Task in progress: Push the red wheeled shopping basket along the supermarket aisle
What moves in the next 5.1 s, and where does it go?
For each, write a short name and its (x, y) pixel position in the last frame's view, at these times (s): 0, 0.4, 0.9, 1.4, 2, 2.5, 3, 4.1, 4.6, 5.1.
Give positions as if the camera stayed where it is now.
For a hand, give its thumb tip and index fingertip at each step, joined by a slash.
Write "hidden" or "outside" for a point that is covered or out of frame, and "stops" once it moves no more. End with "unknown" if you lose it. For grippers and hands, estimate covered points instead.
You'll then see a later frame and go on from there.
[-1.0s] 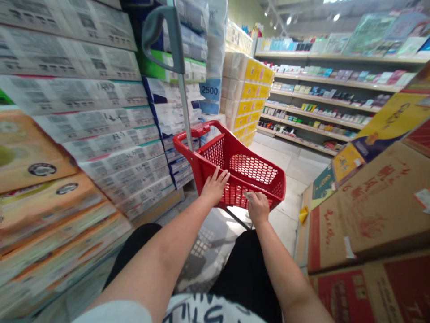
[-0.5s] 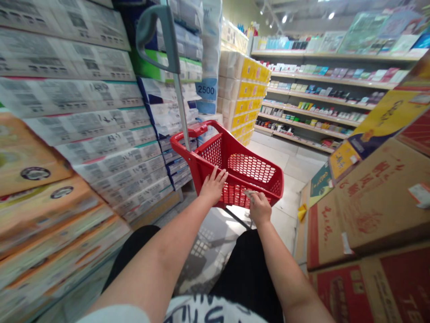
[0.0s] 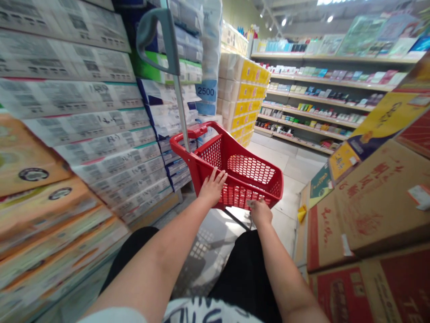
red wheeled shopping basket: (232, 170) (233, 171) (233, 170) (232, 170) (230, 171) (231, 172) (231, 170) (235, 175) (235, 176) (252, 183)
small off-white cleaning cloth: (251, 205) (250, 198) (231, 187) (222, 201) (233, 198) (245, 201) (254, 211) (276, 204) (275, 203) (279, 220)
left hand: (220, 187)/(228, 175) (218, 188)/(227, 175) (217, 187)/(227, 174) (220, 189)/(227, 175) (217, 188)/(227, 175) (218, 187)/(227, 175) (217, 187)/(227, 175) (218, 189)/(227, 176) (213, 193)/(224, 178) (218, 189)/(229, 178)
right hand: (256, 205)/(252, 202) (255, 203)/(251, 198) (236, 194)/(230, 188) (220, 199)/(218, 198) (237, 201)/(232, 199) (248, 202)/(244, 203) (258, 207)/(256, 209) (277, 206)/(276, 201) (278, 207)/(273, 205) (283, 224)/(278, 220)

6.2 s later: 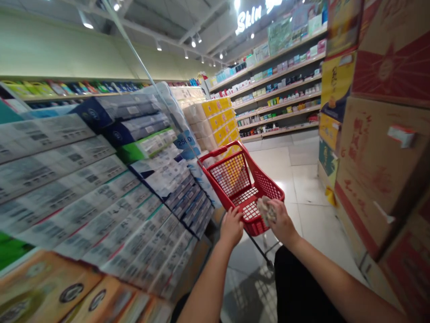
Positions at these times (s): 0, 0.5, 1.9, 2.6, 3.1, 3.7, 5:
red wheeled shopping basket: (243, 188) (238, 193) (237, 193) (236, 190) (236, 191) (236, 193) (232, 191)
small off-white cleaning cloth: (267, 211) (234, 227) (232, 235) (233, 238) (238, 241) stops
left hand: (241, 221)/(245, 215) (230, 228)/(233, 219) (227, 226)/(232, 224) (224, 223)/(228, 221) (225, 223)/(228, 222) (231, 233)/(231, 219) (220, 235)/(221, 218)
right hand: (268, 214)/(266, 201) (248, 237)/(234, 227) (236, 246)/(228, 243) (235, 242)/(232, 243) (241, 243)/(237, 244) (240, 242)/(237, 243) (244, 243)/(240, 243)

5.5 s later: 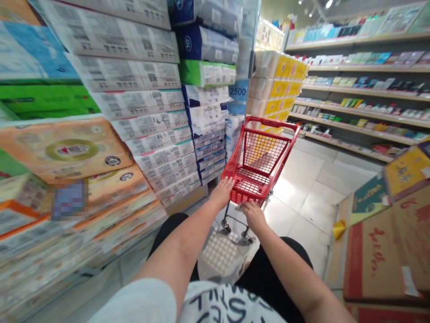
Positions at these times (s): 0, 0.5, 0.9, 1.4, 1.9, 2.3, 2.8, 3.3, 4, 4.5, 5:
small off-white cleaning cloth: (241, 206) (239, 205) (242, 192) (243, 190) (240, 194) (235, 199) (236, 204) (234, 206) (239, 212) stops
left hand: (226, 191)/(234, 181) (227, 191)/(234, 181) (229, 192)/(239, 182) (233, 192)/(241, 182) (233, 193)/(241, 182) (234, 195)/(239, 182) (235, 194)/(239, 182) (232, 194)/(239, 182) stops
right hand: (246, 210)/(241, 208) (245, 209)/(238, 207) (246, 200)/(240, 191) (248, 200)/(240, 191) (243, 204)/(235, 198) (240, 206)/(233, 201) (238, 208)/(235, 206) (236, 208)/(232, 207) (240, 209)/(235, 210) stops

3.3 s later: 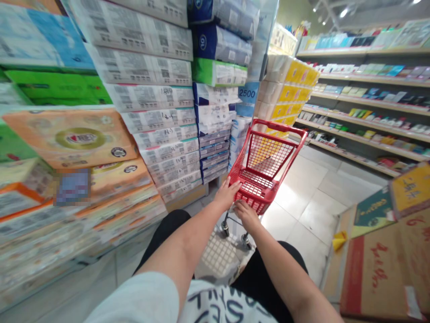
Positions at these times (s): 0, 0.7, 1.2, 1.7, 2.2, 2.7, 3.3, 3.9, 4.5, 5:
small off-white cleaning cloth: (234, 207) (239, 214) (239, 209) (237, 211) (238, 212) (238, 213) (237, 206) (233, 201) (227, 198) (228, 198)
left hand: (234, 195)/(241, 184) (234, 195)/(242, 183) (234, 196)/(241, 184) (233, 195)/(240, 184) (233, 194)/(240, 184) (232, 193)/(239, 184) (230, 192)/(238, 184) (232, 194)/(239, 184) (222, 194)/(234, 183) (224, 195)/(234, 182)
right hand: (237, 210)/(232, 208) (241, 211)/(235, 212) (244, 210)/(237, 208) (242, 211)/(236, 211) (243, 211)/(237, 211) (242, 212)/(236, 213) (242, 211)/(237, 210) (233, 209)/(229, 208) (226, 206)/(222, 207) (228, 206)/(223, 206)

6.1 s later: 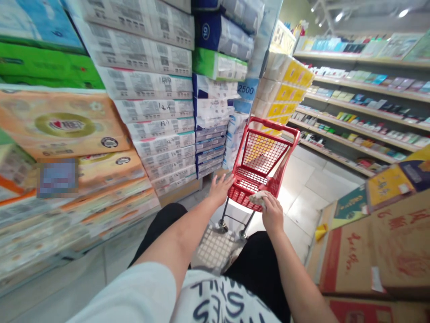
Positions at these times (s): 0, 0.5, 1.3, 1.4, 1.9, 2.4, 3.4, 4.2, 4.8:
small off-white cleaning cloth: (259, 198) (237, 190) (237, 188) (240, 192) (238, 190) (225, 179) (226, 181) (226, 184) (232, 188)
left hand: (223, 189)/(236, 179) (224, 191)/(235, 181) (227, 196)/(234, 186) (231, 197)/(235, 185) (238, 195)/(238, 181) (237, 187)/(241, 182) (242, 198)/(240, 188) (244, 197)/(240, 191) (243, 198)/(239, 194)
right hand: (265, 205)/(259, 195) (243, 196)/(237, 189) (243, 197)/(236, 187) (248, 196)/(244, 182) (239, 201)/(244, 182) (245, 204)/(245, 191) (244, 207)/(242, 193) (243, 207)/(242, 194) (242, 209)/(241, 196)

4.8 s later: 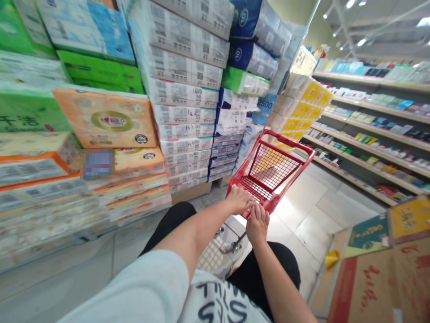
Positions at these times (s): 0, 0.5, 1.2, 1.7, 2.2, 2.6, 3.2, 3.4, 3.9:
small off-white cleaning cloth: (245, 194) (237, 190) (243, 193) (240, 193) (234, 189) (234, 189) (238, 191) (235, 191) (242, 198)
left hand: (255, 204)/(251, 200) (253, 209)/(250, 200) (252, 200)/(246, 202) (250, 207)/(246, 202) (250, 207)/(247, 199) (249, 209)/(247, 199) (248, 201)/(244, 203) (247, 209)/(247, 200) (252, 214)/(251, 207)
right hand: (252, 215)/(253, 202) (252, 215)/(252, 203) (250, 216)/(249, 203) (250, 216)/(248, 203) (248, 218)/(249, 203) (248, 218)/(249, 204) (239, 213)/(250, 203) (242, 215)/(250, 204) (251, 224)/(257, 212)

